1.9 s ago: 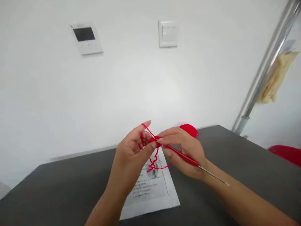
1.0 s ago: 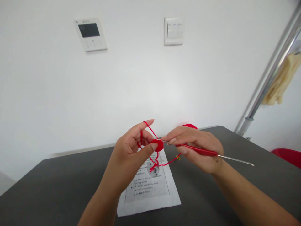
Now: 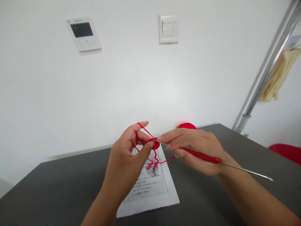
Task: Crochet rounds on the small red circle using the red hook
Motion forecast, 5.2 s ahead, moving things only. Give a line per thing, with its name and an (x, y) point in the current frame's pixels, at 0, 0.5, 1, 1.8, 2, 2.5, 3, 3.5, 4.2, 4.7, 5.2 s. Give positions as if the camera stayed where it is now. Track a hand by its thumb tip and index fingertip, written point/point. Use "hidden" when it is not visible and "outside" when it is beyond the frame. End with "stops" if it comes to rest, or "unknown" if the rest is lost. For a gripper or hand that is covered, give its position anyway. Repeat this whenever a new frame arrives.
red-handled crochet hook: (201, 156) (196, 162) (197, 159) (185, 175) (195, 164) (189, 181) (202, 163) (203, 148) (193, 159) (191, 160) (175, 156)
small red crocheted circle: (154, 144) (151, 139) (151, 137) (148, 138) (148, 137) (149, 138) (148, 141) (150, 141) (152, 138) (154, 140) (151, 136)
left hand: (154, 138)/(147, 124) (146, 137)/(148, 127) (147, 136)/(142, 123) (145, 134)/(141, 129) (146, 136)/(143, 133) (144, 141)/(144, 141) (144, 145)/(146, 150) (141, 147)/(147, 152) (147, 137)/(139, 122) (152, 136)/(143, 122) (150, 134)/(143, 122)
right hand: (176, 150)/(166, 154) (170, 152)/(161, 153) (171, 148)/(163, 151) (166, 156)/(155, 155) (166, 150)/(158, 152) (169, 163)/(157, 159) (174, 152)/(165, 155) (176, 142)/(169, 145) (166, 151)/(161, 149) (167, 153)/(162, 151) (158, 147)/(153, 144)

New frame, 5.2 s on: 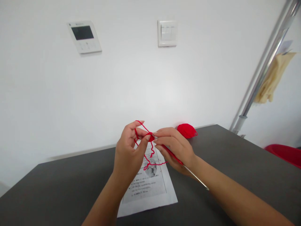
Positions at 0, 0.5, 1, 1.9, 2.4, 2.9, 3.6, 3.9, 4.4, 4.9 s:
red-handled crochet hook: (173, 156) (172, 151) (173, 153) (172, 131) (172, 133) (182, 139) (175, 135) (174, 137) (176, 140) (178, 143)
small red crocheted circle: (150, 137) (143, 132) (144, 133) (144, 137) (143, 142) (141, 145) (146, 141) (148, 142) (151, 144) (153, 146)
left hand: (149, 135)/(142, 123) (140, 132)/(141, 122) (139, 132)/(139, 123) (148, 135)/(148, 127) (147, 140)/(151, 129) (146, 142)/(154, 134) (151, 140)/(150, 127) (154, 140)/(153, 128) (157, 146)/(156, 127) (158, 149)/(156, 125)
right hand: (157, 147)/(152, 144) (156, 145)/(152, 144) (158, 147)/(151, 147) (162, 130)/(160, 130) (164, 131)/(163, 132) (169, 145)/(166, 144) (166, 134)/(165, 133) (165, 137)/(162, 135) (166, 142)/(162, 140) (165, 145)/(160, 146)

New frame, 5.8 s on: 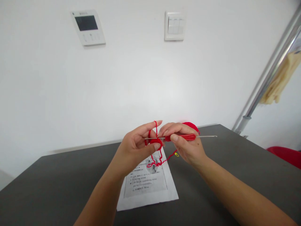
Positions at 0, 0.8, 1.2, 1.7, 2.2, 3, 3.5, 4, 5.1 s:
red-handled crochet hook: (181, 137) (175, 139) (174, 140) (175, 138) (183, 136) (201, 112) (184, 123) (181, 127) (187, 137)
small red crocheted circle: (156, 143) (159, 152) (157, 154) (164, 153) (168, 150) (196, 108) (170, 133) (169, 138) (161, 138)
red yarn ball: (190, 127) (190, 127) (190, 127) (190, 127) (190, 127) (178, 135) (172, 138) stops
left hand: (163, 144)/(163, 122) (155, 130)/(155, 136) (154, 130)/(152, 138) (136, 126)/(134, 129) (144, 117)/(158, 122) unknown
right hand: (171, 137)/(166, 137) (166, 134)/(163, 141) (163, 137)/(161, 144) (167, 136)/(165, 142) (175, 134)/(170, 138) (200, 107)/(203, 108) (174, 119)/(173, 123) (172, 125)/(170, 130) (170, 134)/(165, 137)

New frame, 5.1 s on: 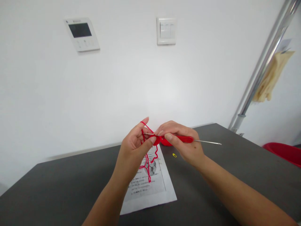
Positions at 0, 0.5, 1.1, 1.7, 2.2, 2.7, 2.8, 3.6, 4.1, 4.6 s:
red-handled crochet hook: (180, 138) (171, 151) (177, 150) (185, 146) (187, 147) (183, 152) (181, 152) (185, 164) (183, 141) (187, 157)
small red crocheted circle: (156, 140) (150, 139) (146, 151) (137, 151) (138, 152) (141, 151) (142, 151) (130, 148) (142, 149) (153, 151)
left hand: (157, 137)/(149, 118) (153, 136)/(140, 116) (150, 146)/(156, 131) (143, 146)/(154, 131) (141, 149)/(152, 137) (145, 149)/(153, 133) (146, 148)/(154, 133) (138, 143)/(147, 134) (148, 145)/(149, 137) (160, 146)/(159, 130)
right hand: (164, 136)/(159, 139) (155, 147)/(147, 141) (159, 153)/(149, 150) (168, 148)/(159, 147) (170, 151)/(162, 150) (165, 153)/(155, 153) (164, 154)/(155, 155) (164, 162)/(153, 161) (171, 141)/(165, 141) (162, 151)/(165, 151)

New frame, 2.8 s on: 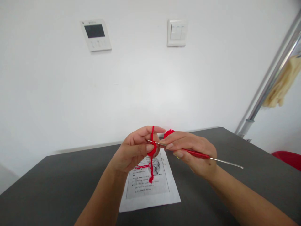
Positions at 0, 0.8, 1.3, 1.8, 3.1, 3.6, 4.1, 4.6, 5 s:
red-handled crochet hook: (193, 153) (197, 164) (195, 142) (197, 158) (196, 149) (197, 145) (205, 151) (201, 163) (189, 170)
small red crocheted circle: (152, 149) (141, 145) (152, 148) (162, 150) (159, 145) (158, 149) (159, 149) (159, 145) (157, 142)
left hand: (156, 146)/(164, 132) (148, 141)/(157, 133) (158, 144)/(158, 136) (169, 146)/(168, 130) (159, 141)/(158, 128) (154, 145)/(156, 146) (154, 144)/(158, 146) (153, 141)/(159, 133) (153, 139)/(158, 133)
right hand: (174, 153)/(165, 154) (174, 161)/(164, 160) (182, 141)/(177, 141) (171, 151)/(175, 151) (172, 149)/(169, 149) (177, 149)/(173, 151) (176, 149)/(175, 155) (176, 152)/(171, 158) (168, 153)/(162, 155)

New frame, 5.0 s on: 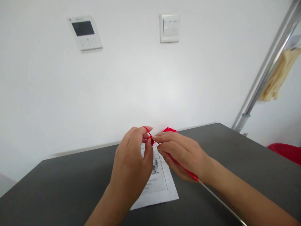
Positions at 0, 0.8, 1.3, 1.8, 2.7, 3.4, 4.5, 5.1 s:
red-handled crochet hook: (183, 168) (185, 162) (180, 146) (175, 151) (180, 150) (175, 145) (191, 152) (196, 147)
small red crocheted circle: (151, 141) (159, 141) (148, 133) (149, 134) (150, 139) (152, 135) (144, 141) (143, 143)
left hand: (147, 139)/(152, 132) (160, 137)/(155, 127) (147, 131)/(148, 122) (145, 132)/(149, 125) (156, 138)/(156, 131) (153, 134)/(151, 121) (149, 137)/(156, 125) (147, 141)/(157, 135)
right hand: (162, 151)/(156, 155) (165, 149)/(158, 150) (161, 140)/(157, 140) (159, 144)/(155, 145) (161, 144)/(155, 144) (158, 140)/(155, 141) (164, 145)/(158, 146) (169, 150)/(165, 151)

